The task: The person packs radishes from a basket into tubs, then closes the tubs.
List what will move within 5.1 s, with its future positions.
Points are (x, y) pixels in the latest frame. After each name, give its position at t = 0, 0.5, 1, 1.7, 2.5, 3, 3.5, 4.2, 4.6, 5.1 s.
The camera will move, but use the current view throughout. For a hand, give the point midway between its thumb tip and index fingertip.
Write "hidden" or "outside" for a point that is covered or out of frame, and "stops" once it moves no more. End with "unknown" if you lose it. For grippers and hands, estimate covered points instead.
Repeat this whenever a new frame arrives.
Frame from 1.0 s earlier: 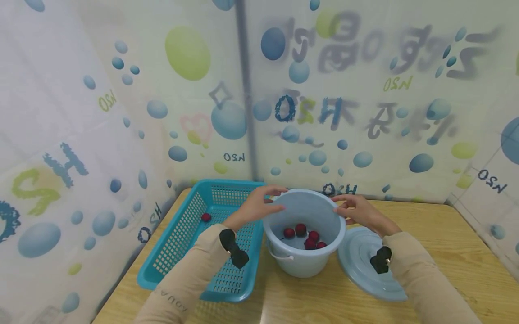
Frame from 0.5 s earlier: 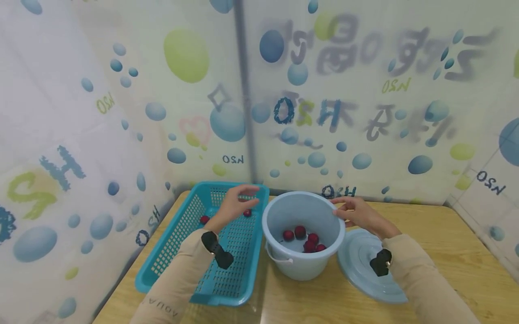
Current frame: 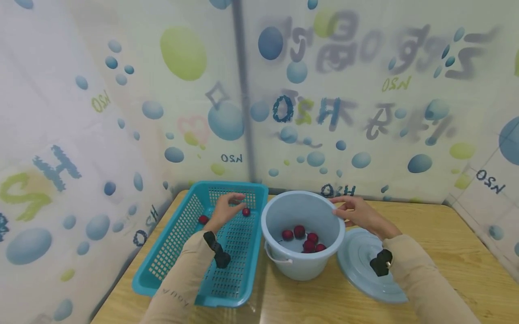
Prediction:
left hand: (240, 201) (239, 212) (241, 214) (244, 213) (249, 218) (249, 220) (250, 222) (242, 213) (240, 208) (244, 206)

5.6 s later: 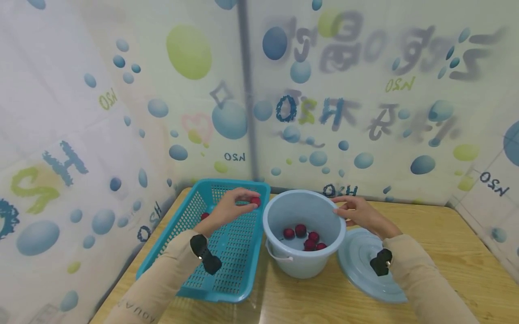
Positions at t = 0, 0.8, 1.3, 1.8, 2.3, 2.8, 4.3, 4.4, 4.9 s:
small red radish: (255, 202) (281, 205) (287, 208) (292, 236) (292, 236) hidden hidden hidden hidden
left hand: (254, 201) (280, 205) (288, 208) (291, 209) (274, 201) (229, 196) (207, 214) stops

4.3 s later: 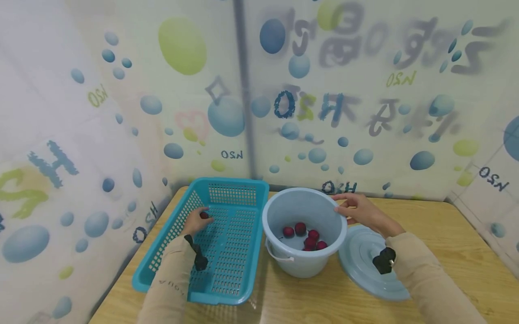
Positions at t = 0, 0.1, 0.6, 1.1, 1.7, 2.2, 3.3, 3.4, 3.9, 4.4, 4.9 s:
small red radish: (204, 215) (204, 215) (203, 215) (206, 218) (208, 220) (206, 216) (229, 199) (232, 198) (253, 200) (273, 207) (286, 206)
left hand: (205, 213) (205, 214) (205, 214) (205, 220) (207, 223) (205, 217) (230, 199) (232, 198) (252, 199) (272, 205) (285, 205)

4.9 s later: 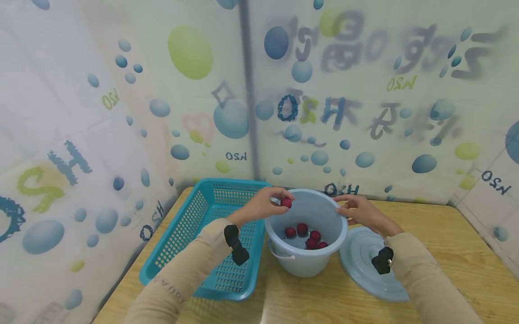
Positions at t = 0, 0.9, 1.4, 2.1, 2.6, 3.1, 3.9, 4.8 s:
left hand: (287, 205) (292, 204) (290, 199) (311, 207) (349, 223) (382, 234) (372, 242) (350, 241)
right hand: (330, 205) (330, 205) (331, 205) (348, 206) (374, 214) (390, 221) (403, 228) (409, 242)

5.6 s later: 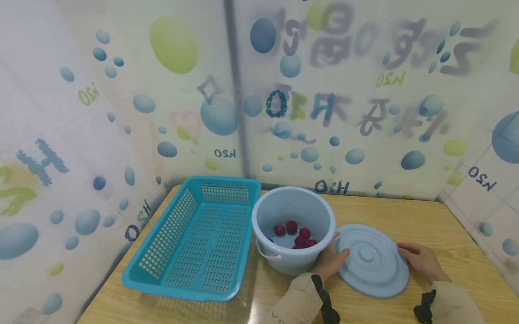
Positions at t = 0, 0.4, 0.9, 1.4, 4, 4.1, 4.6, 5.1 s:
light blue round tub lid: (370, 258) (370, 258) (371, 257) (372, 257) (418, 225) (411, 218) (354, 200) (307, 203)
left hand: (340, 239) (340, 238) (337, 238) (335, 241) (363, 200) (356, 195) (307, 178) (270, 184)

